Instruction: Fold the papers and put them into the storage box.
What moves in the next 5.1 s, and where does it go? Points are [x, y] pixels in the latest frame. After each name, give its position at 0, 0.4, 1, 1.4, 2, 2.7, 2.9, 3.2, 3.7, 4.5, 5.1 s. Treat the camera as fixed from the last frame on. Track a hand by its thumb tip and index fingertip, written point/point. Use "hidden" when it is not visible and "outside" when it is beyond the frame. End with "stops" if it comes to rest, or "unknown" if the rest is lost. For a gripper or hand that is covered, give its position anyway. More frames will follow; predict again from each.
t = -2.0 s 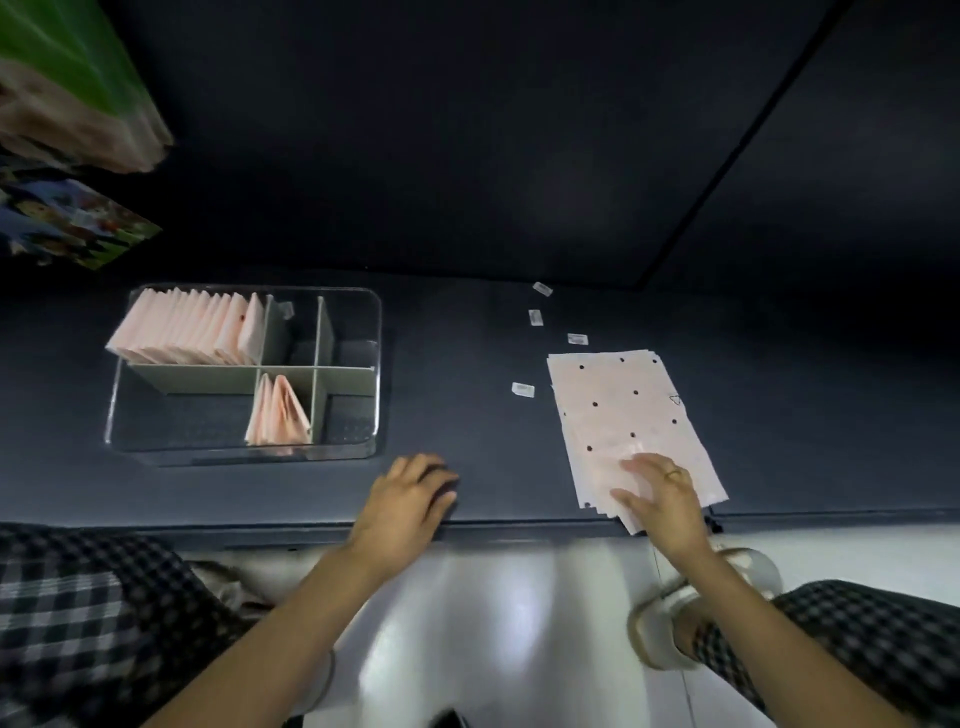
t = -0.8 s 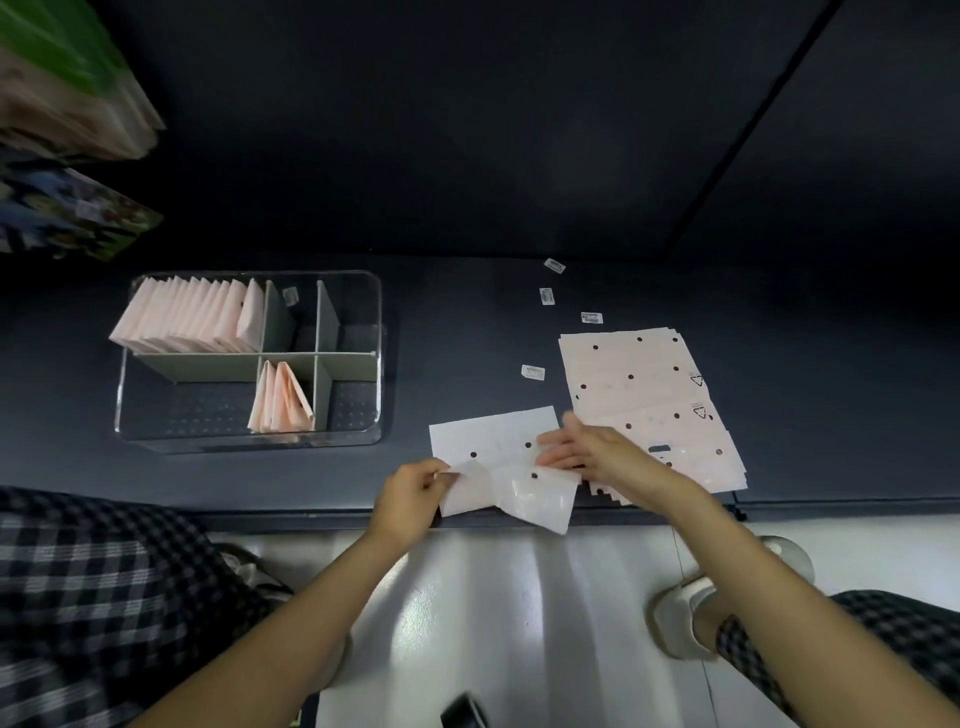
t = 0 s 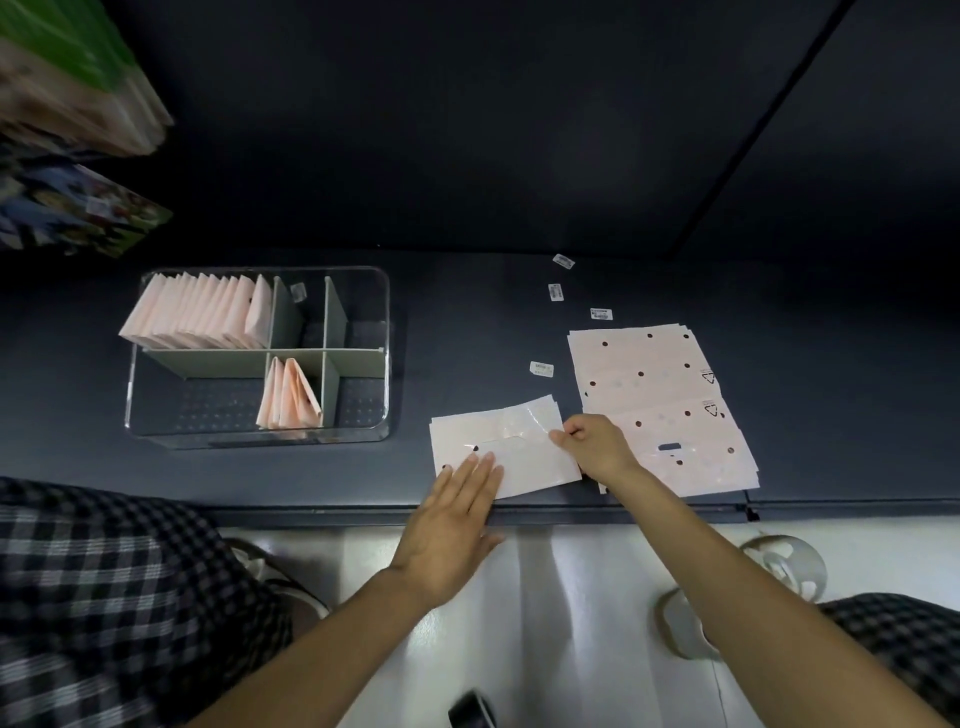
pink polka-dot paper: [504, 449] [500, 451] [502, 439] [497, 434] [499, 431] [498, 435] [510, 420] [504, 440] [492, 460] [428, 406] [328, 374]
left hand: [504, 521]/[498, 456] [494, 546]/[490, 481] [459, 467]/[454, 445] [450, 454]/[437, 415] [504, 499]/[489, 433] [502, 464]/[487, 430] [500, 437]/[487, 445] [494, 424]/[506, 440] [474, 426]/[477, 426] [415, 419]/[412, 416] [304, 409]/[303, 406]
right hand: [554, 431]/[572, 446] [543, 491]/[544, 465] [559, 445]/[558, 449] [546, 402]/[556, 410] [475, 443]/[470, 410] [547, 436]/[535, 429] [529, 411]/[521, 400] [505, 429]/[517, 373] [504, 436]/[504, 432] [435, 414]/[441, 429] [341, 382]/[344, 389]

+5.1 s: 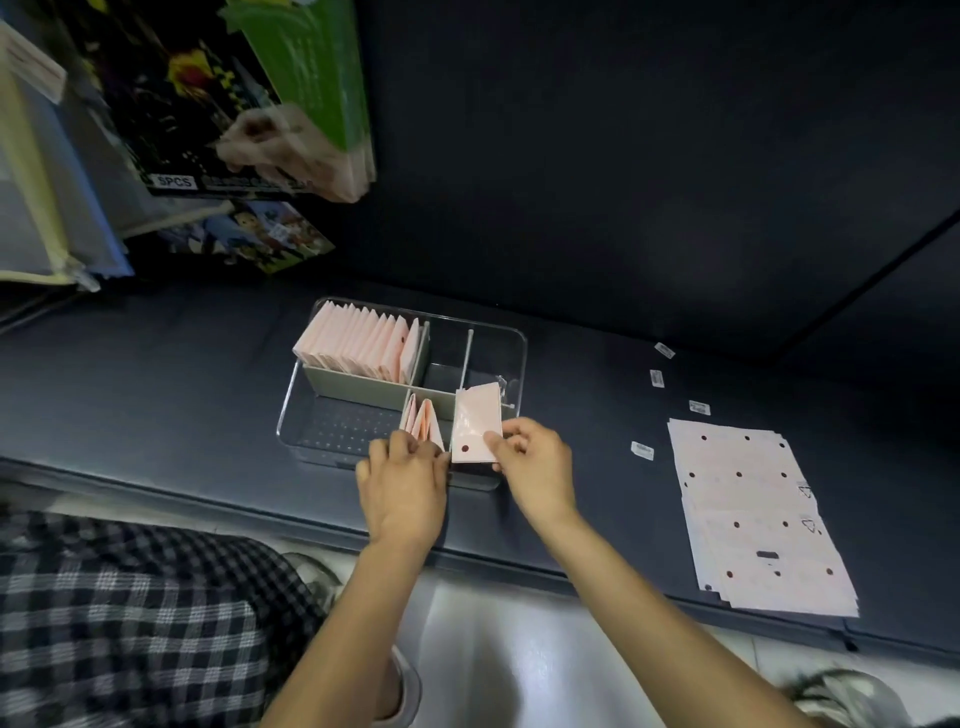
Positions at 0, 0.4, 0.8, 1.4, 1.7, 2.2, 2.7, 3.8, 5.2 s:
pink polka-dot paper: [477, 423] [464, 423] [433, 423] [438, 432] [438, 432] [438, 432] hidden hidden hidden
pink polka-dot paper: [756, 513] [756, 513] [756, 513] [756, 513] [756, 513] [754, 514] [660, 542] [611, 527] [610, 524]
left hand: [441, 450]/[432, 445] [434, 450]/[413, 447] [416, 455]/[404, 454] [421, 453]/[414, 441] [547, 488]/[546, 482] [586, 575]/[588, 543] [609, 600]/[636, 537] [572, 527]/[565, 495] [616, 624]/[612, 538]
right hand: [488, 433]/[490, 440] [476, 431]/[476, 432] [441, 428]/[442, 433] [489, 445]/[483, 452] [692, 541]/[704, 517] [738, 570]/[735, 570] [637, 558]/[644, 559] [662, 521]/[673, 542] [630, 626]/[646, 565]

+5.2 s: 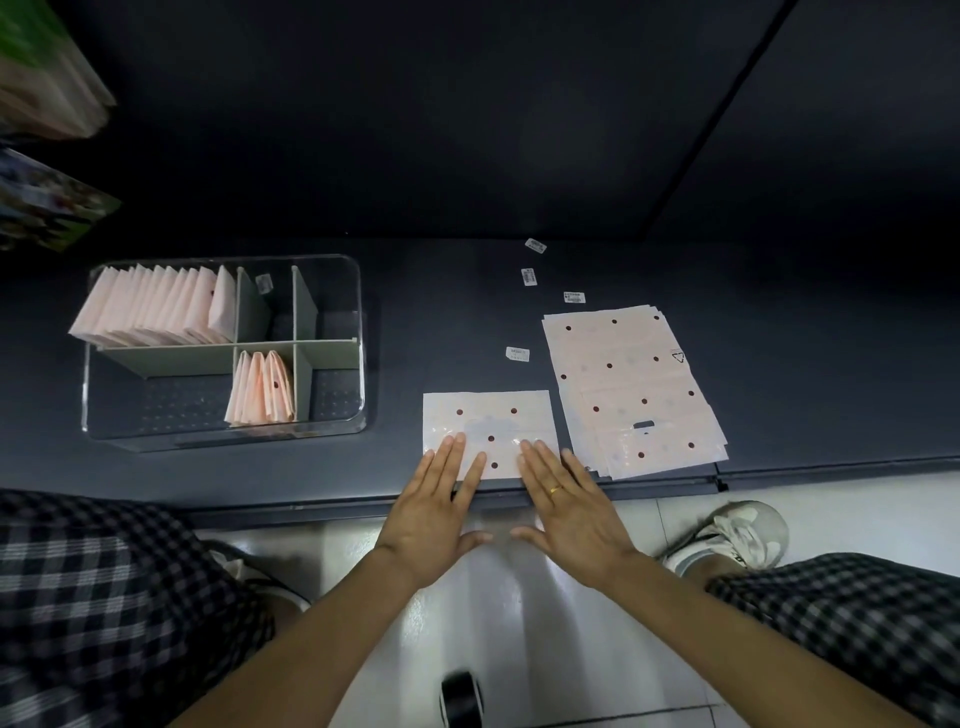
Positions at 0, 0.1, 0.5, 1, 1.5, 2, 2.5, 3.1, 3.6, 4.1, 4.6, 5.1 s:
pink polka-dot paper: [489, 434] [488, 435] [489, 432] [488, 422] [485, 414] [485, 415] [484, 415] [474, 415] [483, 437] stops
left hand: [499, 525]/[483, 447] [484, 528]/[473, 450] [461, 518]/[444, 458] [451, 458]/[443, 439] [439, 434]/[419, 400] [496, 479]/[480, 410] [497, 479]/[480, 411] [494, 467]/[470, 446] [469, 464]/[459, 467] [493, 503]/[484, 453] [501, 526]/[502, 453] [500, 523]/[503, 456]
right hand: [512, 524]/[531, 463] [537, 522]/[554, 463] [544, 488]/[542, 463] [539, 442]/[533, 440] [528, 390]/[548, 403] [541, 390]/[553, 383] [509, 432]/[520, 386] [519, 447]/[522, 445] [496, 455]/[504, 454] [492, 441]/[502, 440] [481, 424]/[471, 417] [491, 414]/[489, 405]

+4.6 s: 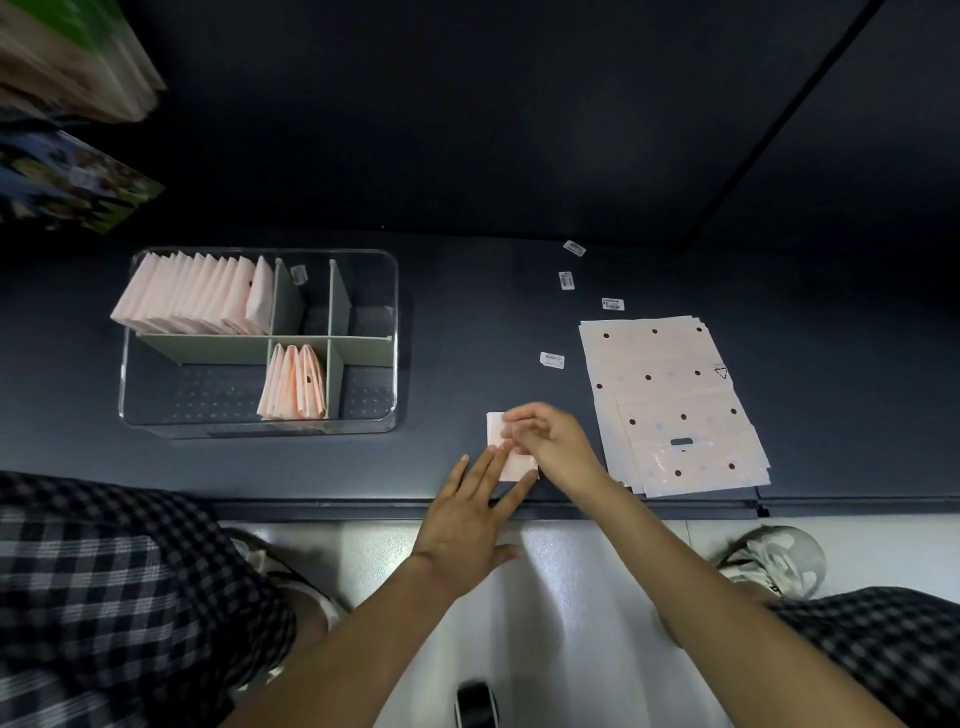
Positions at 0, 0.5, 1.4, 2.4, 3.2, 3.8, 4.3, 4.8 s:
pink polka-dot paper: [510, 447] [513, 446] [427, 457] [322, 374] [307, 381] [316, 381] [316, 381] hidden
pink polka-dot paper: [670, 404] [670, 404] [670, 404] [670, 404] [670, 404] [670, 404] [669, 406] [556, 443]
left hand: [529, 538]/[534, 464] [528, 535]/[534, 466] [417, 437]/[423, 436] [291, 388]/[285, 390] [290, 381]/[285, 388] [424, 413]/[423, 408] [484, 479]/[495, 446] [509, 497]/[521, 441]
right hand: [513, 431]/[503, 424] [522, 421]/[521, 411] [441, 443]/[435, 439] [336, 364]/[337, 376] [307, 371]/[320, 404] [602, 431]/[614, 412] [660, 456]/[656, 457] [526, 466]/[524, 475]

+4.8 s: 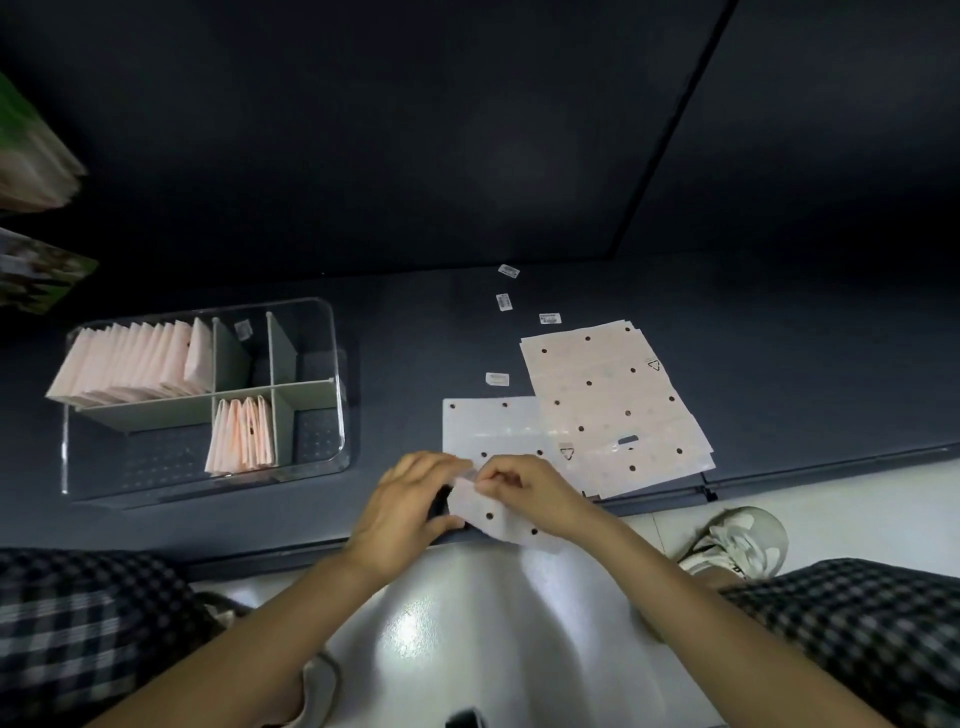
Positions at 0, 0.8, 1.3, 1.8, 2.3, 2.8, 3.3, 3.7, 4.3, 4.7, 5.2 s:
pink polka-dot paper: [502, 458] [473, 469] [477, 459] [478, 459] [475, 460] [472, 461] [473, 459] [470, 455] [470, 446] [467, 446] [465, 474]
left hand: [464, 517]/[470, 461] [417, 472]/[418, 485] [453, 496]/[453, 470] [465, 575]/[458, 492] [471, 567]/[474, 492] [423, 546]/[423, 511] [431, 523]/[423, 501] [440, 507]/[436, 471] [410, 433]/[408, 432] [488, 499]/[475, 442] [455, 534]/[460, 498]
right hand: [476, 485]/[475, 494] [532, 497]/[511, 469] [524, 448]/[552, 453] [526, 447]/[552, 452] [478, 537]/[481, 492] [540, 522]/[547, 490] [558, 482]/[545, 480] [533, 471]/[530, 474] [516, 415]/[531, 442] [515, 417]/[530, 439] [485, 506]/[494, 502]

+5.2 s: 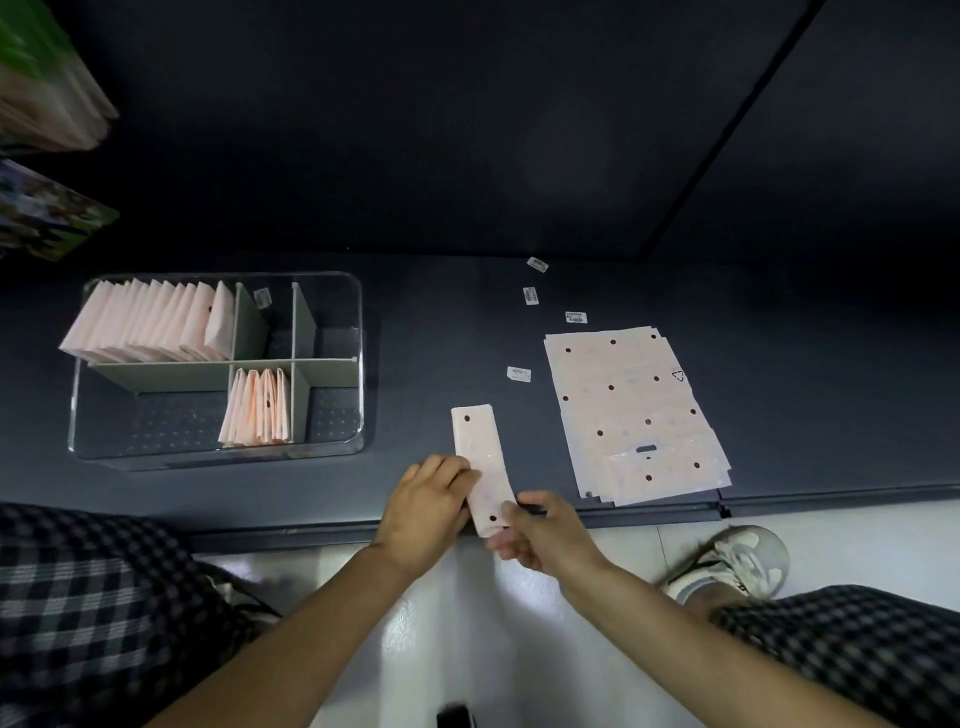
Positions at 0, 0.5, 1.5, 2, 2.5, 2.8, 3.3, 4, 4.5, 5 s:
pink polka-dot paper: [483, 468] [483, 447] [477, 444] [481, 447] [474, 442] [416, 431] [334, 409] [302, 393] [281, 389] [279, 406]
left hand: [466, 528]/[474, 492] [460, 471]/[460, 464] [501, 557]/[495, 469] [505, 519]/[494, 464] [452, 451]/[448, 442] [401, 419]/[400, 418] [270, 407]/[287, 385] [267, 407]/[275, 399] [259, 408]/[265, 400] [270, 397]/[276, 391]
right hand: [502, 503]/[509, 499] [488, 467]/[489, 459] [463, 444]/[453, 431] [493, 425]/[491, 417] [500, 435]/[497, 434] [442, 428]/[465, 382] [344, 414]/[351, 422] [312, 399]/[313, 405] [273, 393]/[297, 402] [280, 398]/[299, 419]

